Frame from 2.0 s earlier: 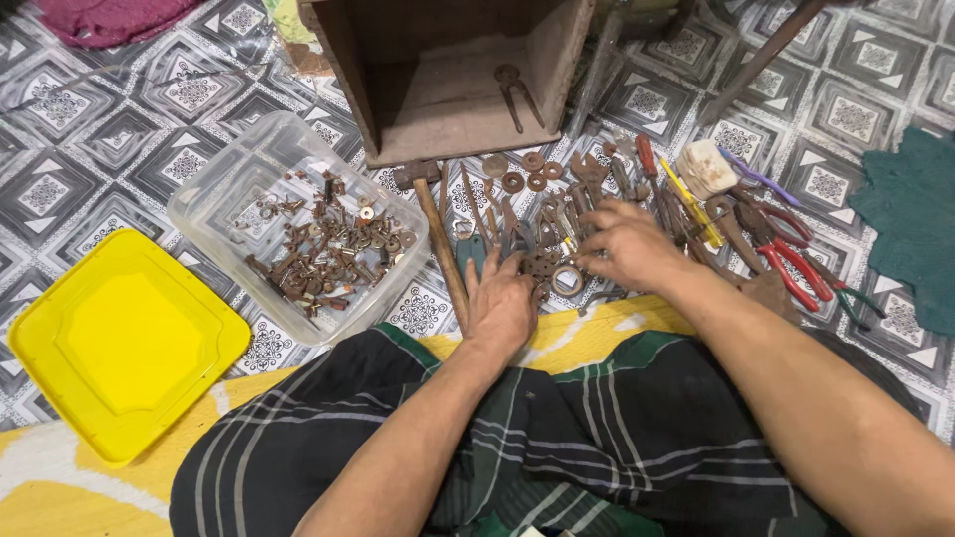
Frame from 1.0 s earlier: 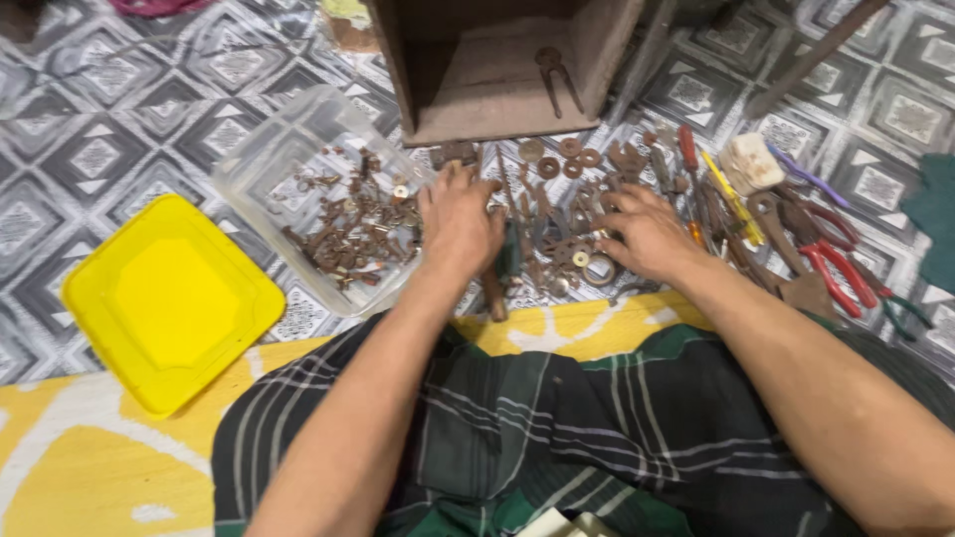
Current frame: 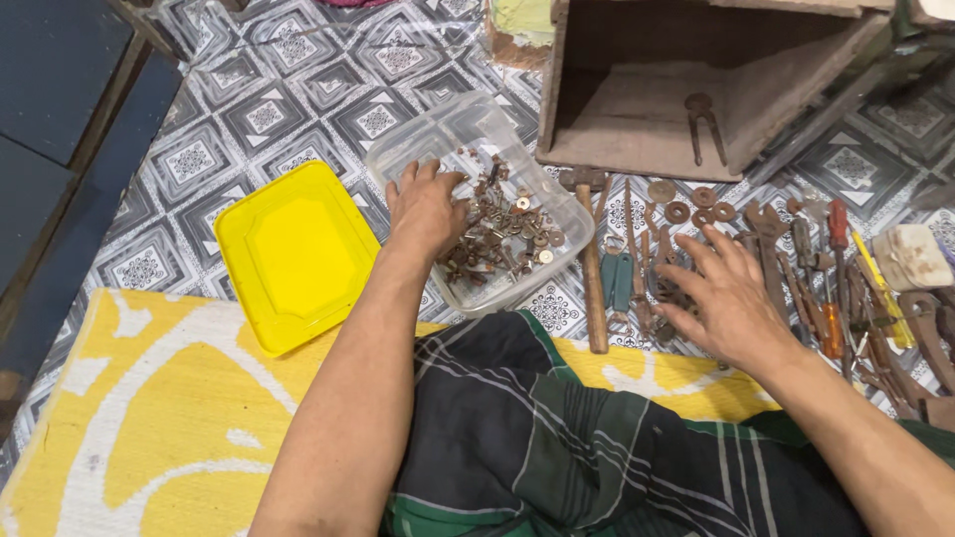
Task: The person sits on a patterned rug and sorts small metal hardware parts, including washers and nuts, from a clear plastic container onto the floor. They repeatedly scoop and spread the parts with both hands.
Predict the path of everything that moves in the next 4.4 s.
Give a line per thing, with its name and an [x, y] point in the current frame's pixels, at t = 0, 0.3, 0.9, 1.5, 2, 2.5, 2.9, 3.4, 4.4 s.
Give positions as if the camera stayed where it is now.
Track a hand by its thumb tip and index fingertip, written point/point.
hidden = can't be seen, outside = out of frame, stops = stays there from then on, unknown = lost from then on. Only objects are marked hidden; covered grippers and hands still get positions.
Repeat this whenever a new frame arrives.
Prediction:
small rusty nut: hidden hidden hidden hidden hidden [548, 208] [593, 208] [730, 216] hidden
left hand: [462, 207]/[463, 177] [452, 200]/[454, 182] [478, 172]/[471, 165] [459, 189]/[458, 174] [453, 202]/[465, 202] [467, 218]/[470, 205] [472, 198]/[470, 175] [596, 194]/[593, 170] [659, 287]/[671, 276]
right hand: [661, 311]/[663, 267] [655, 311]/[655, 268] [610, 294]/[601, 259] [506, 244]/[506, 241] [518, 239]/[516, 244] [560, 218]/[554, 194] [602, 220]/[603, 201] [747, 233]/[751, 204] [741, 305]/[744, 286]

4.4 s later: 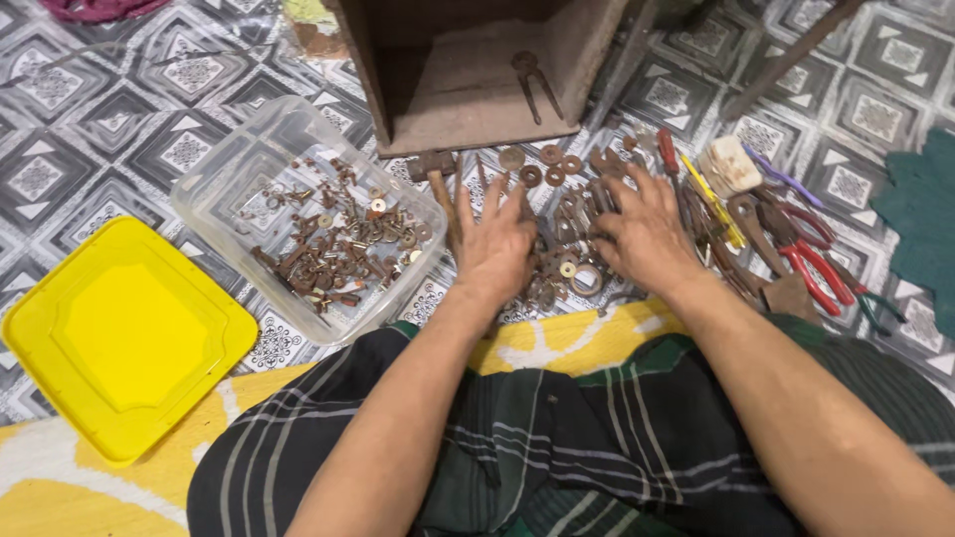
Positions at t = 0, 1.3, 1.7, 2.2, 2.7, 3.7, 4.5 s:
left hand: [522, 254]/[531, 240] [276, 217]/[271, 185] [273, 238]/[287, 208] [284, 250]/[275, 239] [280, 251]/[273, 239] [289, 231]/[282, 228] [296, 237]/[300, 232]
right hand: [601, 248]/[600, 229] [497, 241]/[493, 198] [342, 236]/[330, 234] [360, 240]/[355, 234] [365, 230]/[362, 217] [496, 247]/[499, 230] [503, 229]/[508, 212]

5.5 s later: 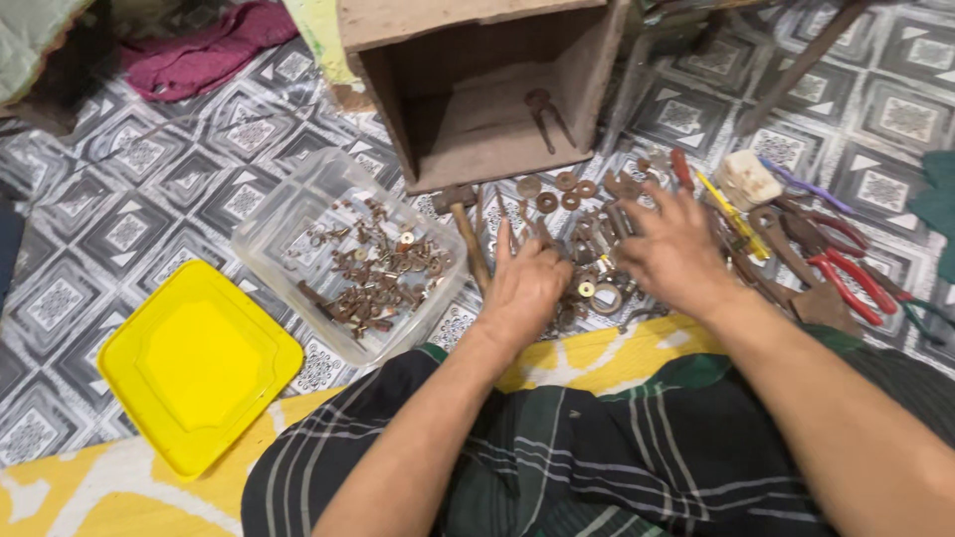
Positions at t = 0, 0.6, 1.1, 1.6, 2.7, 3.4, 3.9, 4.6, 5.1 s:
left hand: [553, 277]/[561, 278] [531, 280]/[554, 240] [337, 248]/[255, 186] [363, 274]/[326, 211] [304, 292]/[291, 244] [322, 319]/[326, 289] [367, 302]/[375, 290] [308, 305]/[291, 287] [316, 311]/[308, 303]
right hand: [627, 269]/[623, 257] [594, 272]/[590, 208] [564, 292]/[563, 223] [551, 307]/[545, 235] [392, 330]/[359, 322] [403, 320]/[399, 325] [416, 322]/[410, 309] [374, 280]/[380, 266] [380, 279]/[385, 265]

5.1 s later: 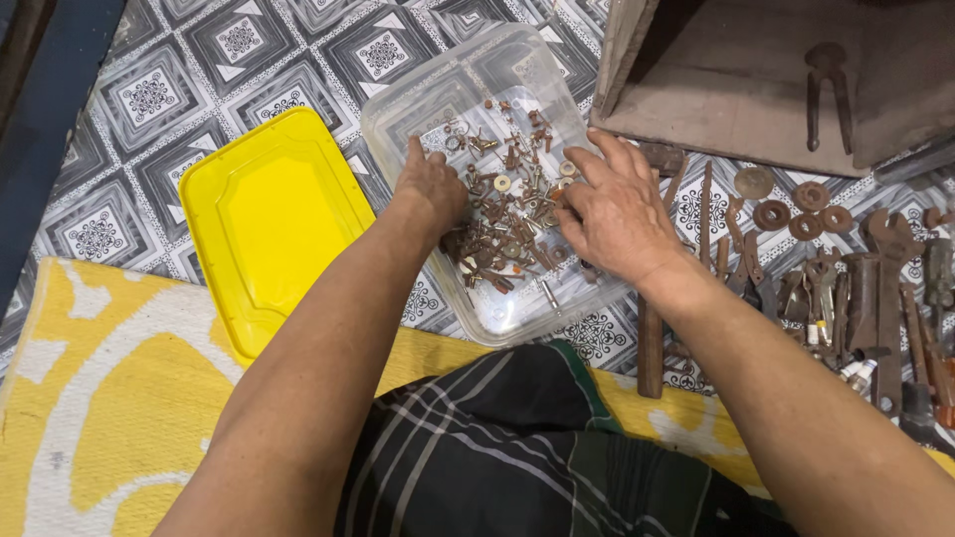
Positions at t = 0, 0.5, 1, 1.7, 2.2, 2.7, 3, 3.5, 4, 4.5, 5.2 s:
small brownish metal fitting: [555, 194] [560, 195] [562, 196] [717, 208] hidden hidden hidden hidden hidden hidden hidden
left hand: [457, 216]/[447, 201] [459, 226]/[457, 222] [450, 243]/[449, 238] [615, 204]/[642, 156] [874, 372]/outside [911, 393]/outside outside [900, 397]/outside [882, 455]/[954, 416] [881, 413]/outside [755, 395]/[733, 323]
right hand: [561, 218]/[573, 203] [566, 217]/[574, 202] [568, 214]/[576, 202] [706, 255]/[718, 230] outside [940, 411]/[949, 378] [948, 394]/outside outside outside outside [755, 414]/[750, 360]

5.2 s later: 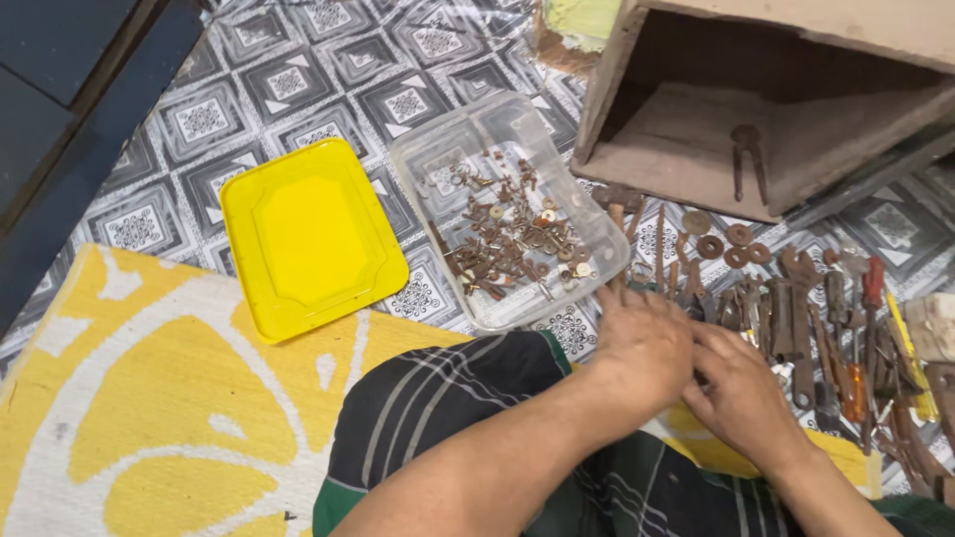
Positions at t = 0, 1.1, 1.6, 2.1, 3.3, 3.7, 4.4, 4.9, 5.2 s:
left hand: [679, 366]/[662, 312] [576, 219]/[581, 167] [499, 184]/[507, 145] [503, 200]/[515, 166] [497, 193]/[493, 175] [486, 200]/[491, 179] [771, 277]/[770, 267] [768, 376]/[756, 370] [756, 384]/[737, 376]
right hand: [680, 385]/[675, 341] [609, 291]/[614, 258] [535, 277]/[500, 243] [539, 298]/[521, 258] [525, 283]/[523, 266] [531, 252]/[531, 242] [803, 276]/[794, 264] [914, 393]/[924, 384] [877, 373]/[880, 375]

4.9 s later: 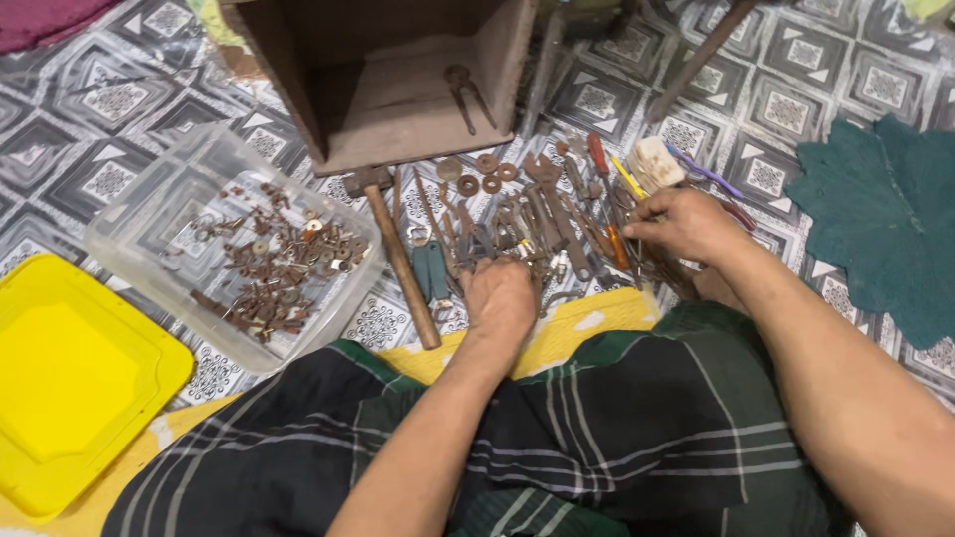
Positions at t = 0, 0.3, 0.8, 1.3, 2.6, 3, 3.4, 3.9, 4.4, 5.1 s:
flat rusty metal strip: [207, 303] [207, 303] [207, 303] [207, 303] [207, 303] hidden hidden hidden hidden [244, 185]
left hand: [526, 277]/[520, 277] [530, 287]/[517, 287] [497, 294]/[484, 304] [501, 260]/[463, 205] [433, 326]/[419, 281] [214, 268]/[215, 256] [191, 296]/[185, 286] [199, 303]/[185, 286] [194, 307]/[185, 292] [192, 194]/[186, 201]
right hand: [628, 232]/[637, 219] [615, 225]/[622, 224] [590, 243]/[602, 241] [551, 227]/[556, 164] [502, 317]/[477, 255] [400, 315]/[385, 256] [265, 338]/[263, 315] [264, 325]/[265, 323] [264, 324]/[263, 320] [338, 196]/[335, 199]

